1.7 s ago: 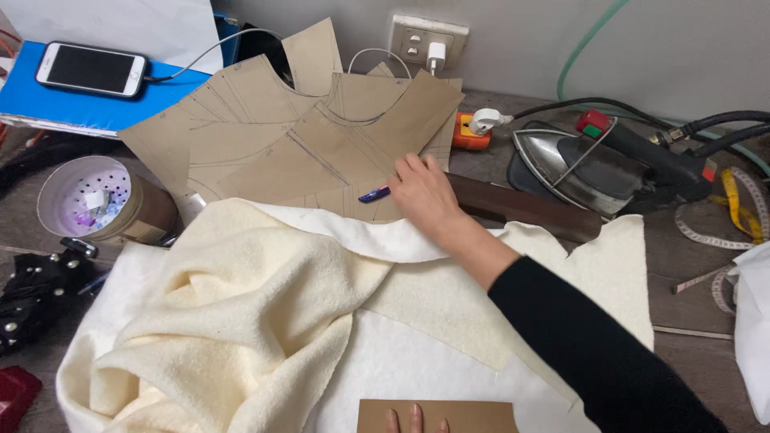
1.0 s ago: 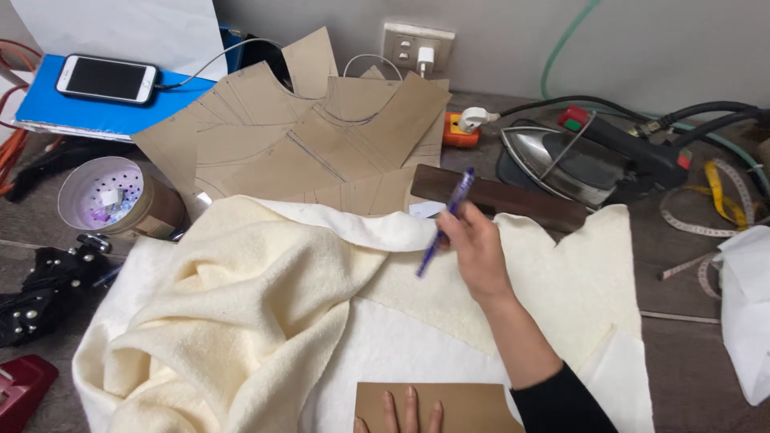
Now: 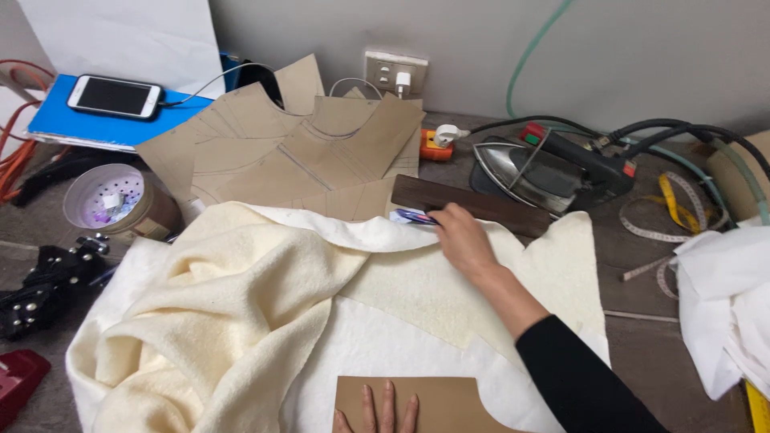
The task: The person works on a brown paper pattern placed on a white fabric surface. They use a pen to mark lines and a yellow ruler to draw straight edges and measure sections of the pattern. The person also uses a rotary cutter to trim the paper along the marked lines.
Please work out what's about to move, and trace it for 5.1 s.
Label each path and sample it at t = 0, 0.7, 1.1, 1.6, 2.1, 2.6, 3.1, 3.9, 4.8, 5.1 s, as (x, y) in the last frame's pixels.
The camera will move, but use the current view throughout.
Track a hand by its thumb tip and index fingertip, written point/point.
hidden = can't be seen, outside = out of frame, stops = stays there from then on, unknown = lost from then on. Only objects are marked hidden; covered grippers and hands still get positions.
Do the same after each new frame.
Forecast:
purple pen: (421, 218) (388, 201) stops
blue pen with grey grip: hidden hidden hidden (147, 266) (150, 263) (154, 260) (156, 257) (129, 265) outside outside
cream and white fleece fabric: (334, 320) (334, 320) (347, 314) (353, 319) (342, 335) stops
right hand: (436, 228)/(427, 214) (404, 384)/(399, 354) (425, 426)/(426, 395) (424, 427)/(425, 395) (422, 428)/(424, 397) (423, 424)/(422, 398) (421, 430)/(423, 398) (427, 426)/(421, 398) outside outside

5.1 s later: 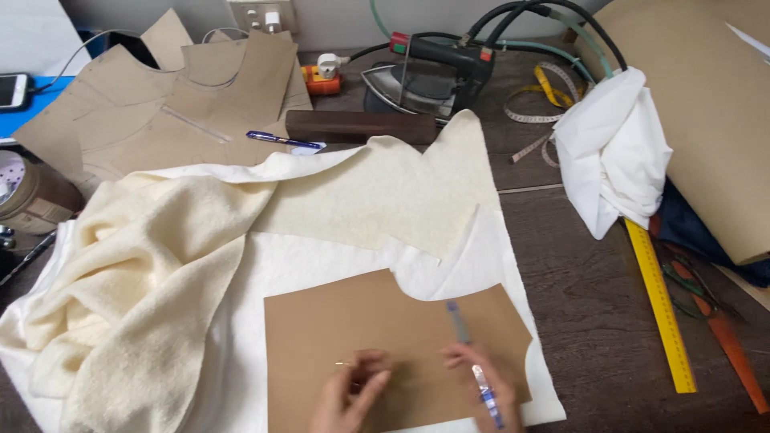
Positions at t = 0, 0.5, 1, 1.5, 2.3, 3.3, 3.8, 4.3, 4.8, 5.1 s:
blue pen with grey grip: (474, 363) (553, 337) (556, 329) (553, 336) (577, 316) (571, 345) (614, 344) (579, 327) (586, 343) (598, 344)
brown paper bodice pattern piece: (395, 355) (383, 353) (389, 350) (398, 346) (408, 337) (401, 339) (410, 291) (407, 324) (405, 332) (406, 325)
left hand: (382, 374)/(384, 360) (317, 385)/(309, 357) (327, 394)/(317, 358) (351, 416)/(321, 359) (342, 404)/(318, 346) (285, 336)/(266, 317) (251, 344)/(242, 342) (266, 338)/(269, 320) (282, 332)/(284, 323) (284, 330)/(289, 322)
right hand: (462, 370)/(448, 350) (535, 338)/(531, 323) (529, 337)/(532, 322) (540, 339)/(524, 336) (565, 325)/(551, 314) (543, 348)/(544, 333) (582, 341)/(580, 329) (564, 330)/(559, 322) (563, 343)/(563, 330) (572, 344)/(575, 332)

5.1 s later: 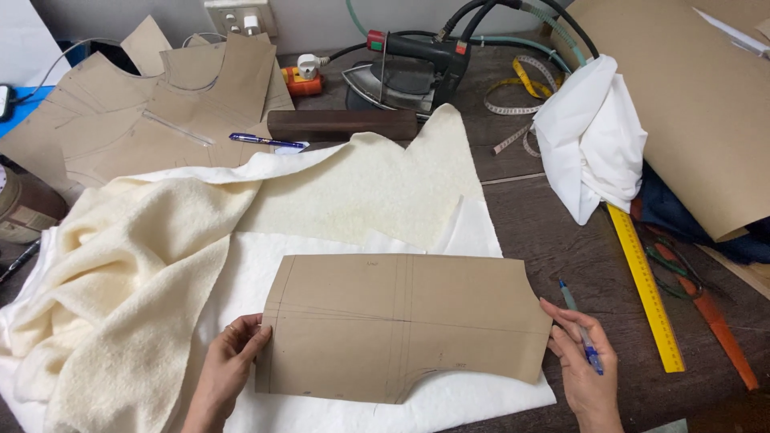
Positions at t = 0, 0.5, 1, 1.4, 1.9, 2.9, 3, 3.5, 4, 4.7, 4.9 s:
blue pen with grey grip: (580, 327) (584, 330) (547, 333) (545, 330) (560, 373) (549, 393) stops
brown paper bodice pattern piece: (399, 325) (399, 322) (386, 290) (359, 296) (357, 292) (361, 295) stops
left hand: (268, 329)/(274, 322) (259, 315)/(255, 301) (478, 370)/(483, 347) (460, 354)/(466, 344) (447, 353)/(464, 351) (464, 357)/(473, 362) stops
right hand: (555, 330)/(558, 318) (561, 341)/(562, 325) (496, 363)/(503, 343) (547, 375)/(526, 329) (546, 363)/(546, 355) (527, 384)/(521, 376) stops

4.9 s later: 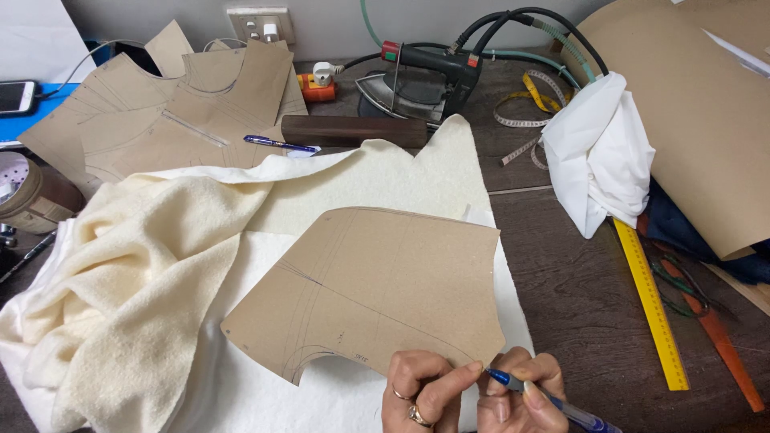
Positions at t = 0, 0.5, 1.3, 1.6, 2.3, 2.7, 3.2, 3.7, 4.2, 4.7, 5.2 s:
blue pen with grey grip: (550, 402) (549, 402) (549, 401) (548, 402) (612, 361) (573, 364) (639, 361) (642, 353) (584, 350) (606, 369) (541, 381)
brown paper bodice pattern piece: (371, 293) (370, 294) (371, 293) (370, 293) (377, 294) (384, 303) (416, 285) (408, 313) (408, 337) (359, 298) (403, 292)
left hand: (468, 359)/(479, 366) (468, 361)/(479, 367) (472, 362)/(481, 367) (475, 363)/(480, 367) (468, 358)/(474, 371) (462, 383)/(457, 351) (319, 296)/(330, 293) (279, 306)/(260, 282) (271, 339)/(265, 325) (267, 322)/(261, 307) (389, 352)/(397, 341)
right hand: (526, 391)/(521, 385) (525, 391)/(519, 384) (525, 390)/(519, 385) (525, 390)/(519, 385) (583, 367)/(596, 344) (527, 354)/(535, 346) (574, 331)/(616, 323) (581, 317)/(619, 302) (543, 316)/(559, 308) (578, 322)/(589, 316) (539, 370)/(505, 348)

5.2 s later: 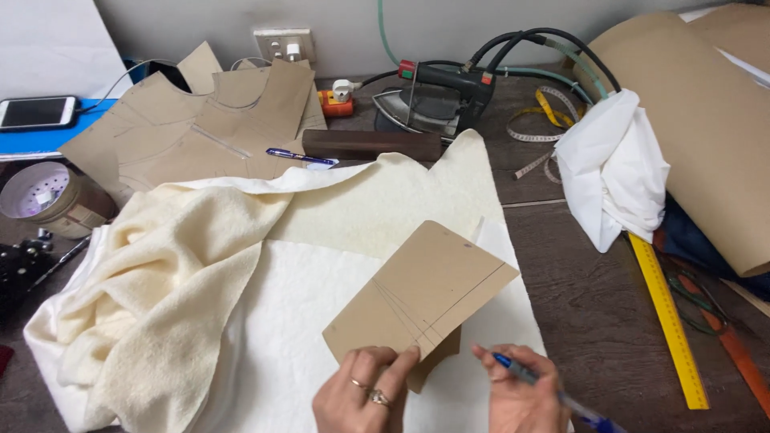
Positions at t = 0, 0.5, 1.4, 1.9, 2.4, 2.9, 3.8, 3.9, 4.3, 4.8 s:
blue pen with grey grip: (553, 391) (524, 394) (530, 399) (528, 397) (527, 397) (526, 396) (523, 394) (524, 394) (524, 394) (539, 393)
left hand: (405, 356)/(412, 345) (405, 363)/(436, 349) (417, 368)/(445, 355) (422, 367)/(447, 355) (412, 371)/(447, 356) (412, 374)/(447, 356) (410, 374)/(446, 355) (408, 376)/(446, 355) (409, 377)/(445, 356) (394, 368)/(427, 349)
right hand: (551, 379)/(517, 357) (501, 384)/(490, 375) (513, 389)/(501, 382) (508, 388)/(498, 382) (507, 387)/(496, 382) (508, 388)/(496, 381) (506, 385)/(494, 380) (506, 385)/(494, 381) (506, 385)/(493, 383) (523, 384)/(512, 376)

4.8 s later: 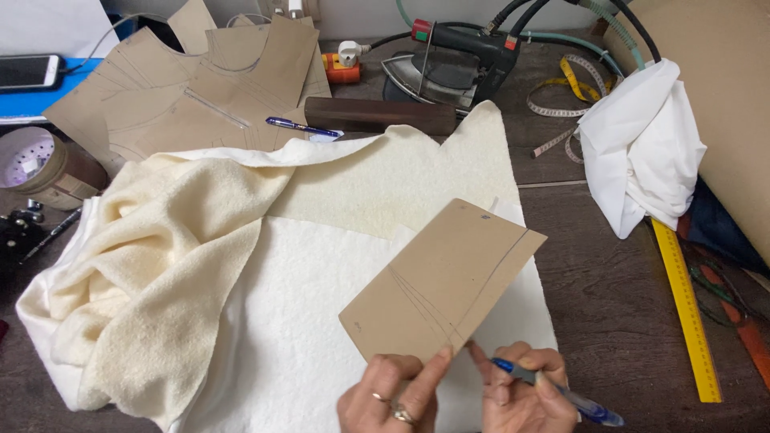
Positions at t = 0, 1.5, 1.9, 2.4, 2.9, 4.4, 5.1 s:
blue pen with grey grip: (557, 391) (674, 328) (710, 334) hidden hidden (552, 351) (556, 352)
brown paper bodice pattern piece: (440, 286) (421, 347) (417, 342) (423, 343) (406, 331) stops
yellow ruler: (686, 309) (686, 309) (705, 302) (700, 318) (695, 333) (397, 324) (401, 322)
left hand: (404, 363)/(441, 346) (284, 346)/(281, 339) (292, 342)/(288, 336) (294, 347)/(300, 341) (284, 359)/(285, 353) (324, 376)/(320, 351) (327, 381)/(322, 354)
right hand: (540, 380)/(528, 371) (655, 327)/(675, 306) (701, 335)/(719, 310) unknown

